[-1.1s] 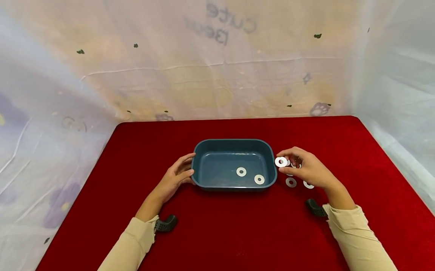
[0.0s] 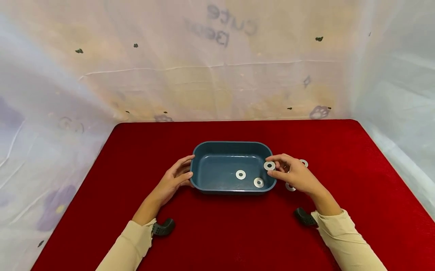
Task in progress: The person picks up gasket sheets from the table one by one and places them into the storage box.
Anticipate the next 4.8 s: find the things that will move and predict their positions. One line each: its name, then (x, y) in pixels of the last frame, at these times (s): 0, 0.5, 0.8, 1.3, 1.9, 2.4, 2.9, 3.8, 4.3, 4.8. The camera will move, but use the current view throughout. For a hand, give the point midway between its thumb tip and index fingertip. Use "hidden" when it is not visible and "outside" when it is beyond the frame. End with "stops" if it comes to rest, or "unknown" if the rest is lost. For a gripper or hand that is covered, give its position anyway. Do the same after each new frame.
silver ring gasket: (270, 166) (258, 173) stops
right hand: (266, 168) (269, 164) (282, 159) (300, 158) (301, 163) (302, 164) (302, 164) (303, 166) (304, 164) (304, 161)

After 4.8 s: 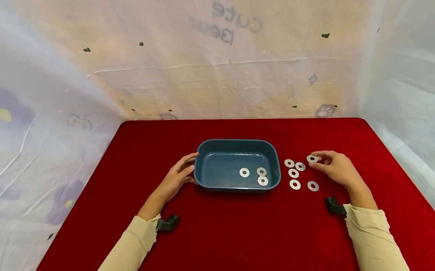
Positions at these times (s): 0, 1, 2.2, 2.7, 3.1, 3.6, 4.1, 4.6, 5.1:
silver ring gasket: (312, 159) (313, 157) (313, 153) (313, 152) (314, 152) (315, 150) (315, 149) (313, 148) (308, 150)
right hand: (309, 160) (310, 158) (311, 154) (310, 154) (311, 153) (312, 152) (313, 151) (310, 150) (305, 152)

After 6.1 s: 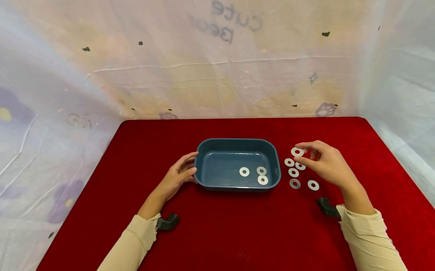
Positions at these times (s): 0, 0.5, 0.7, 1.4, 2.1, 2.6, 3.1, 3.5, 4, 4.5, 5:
silver ring gasket: (297, 151) (292, 154) (290, 155) (280, 161) (270, 166) (252, 180) stops
right hand: (293, 154) (289, 156) (287, 157) (276, 163) (266, 169) (262, 168) (284, 158) (298, 161) (308, 176) (312, 187) (313, 187)

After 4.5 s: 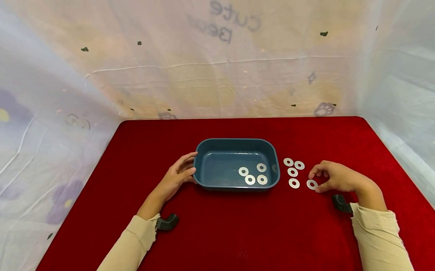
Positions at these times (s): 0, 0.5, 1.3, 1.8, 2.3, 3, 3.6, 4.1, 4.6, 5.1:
silver ring gasket: (312, 184) (313, 185) (311, 176) (311, 174) (311, 167) (312, 162) (312, 157) (312, 155) (310, 154) (302, 156)
right hand: (311, 187) (312, 186) (309, 180) (308, 178) (307, 171) (308, 166) (308, 161) (308, 159) (306, 158) (299, 159)

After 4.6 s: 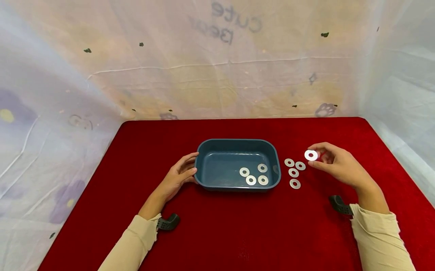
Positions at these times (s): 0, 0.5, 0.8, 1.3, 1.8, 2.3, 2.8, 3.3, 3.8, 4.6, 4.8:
silver ring gasket: (311, 155) (303, 156) (299, 158) (293, 159) (281, 165) (278, 164) (258, 173) stops
right hand: (307, 158) (300, 160) (296, 161) (290, 163) (278, 168) (274, 167) (274, 166) (286, 161) (294, 165) (298, 167) (299, 167)

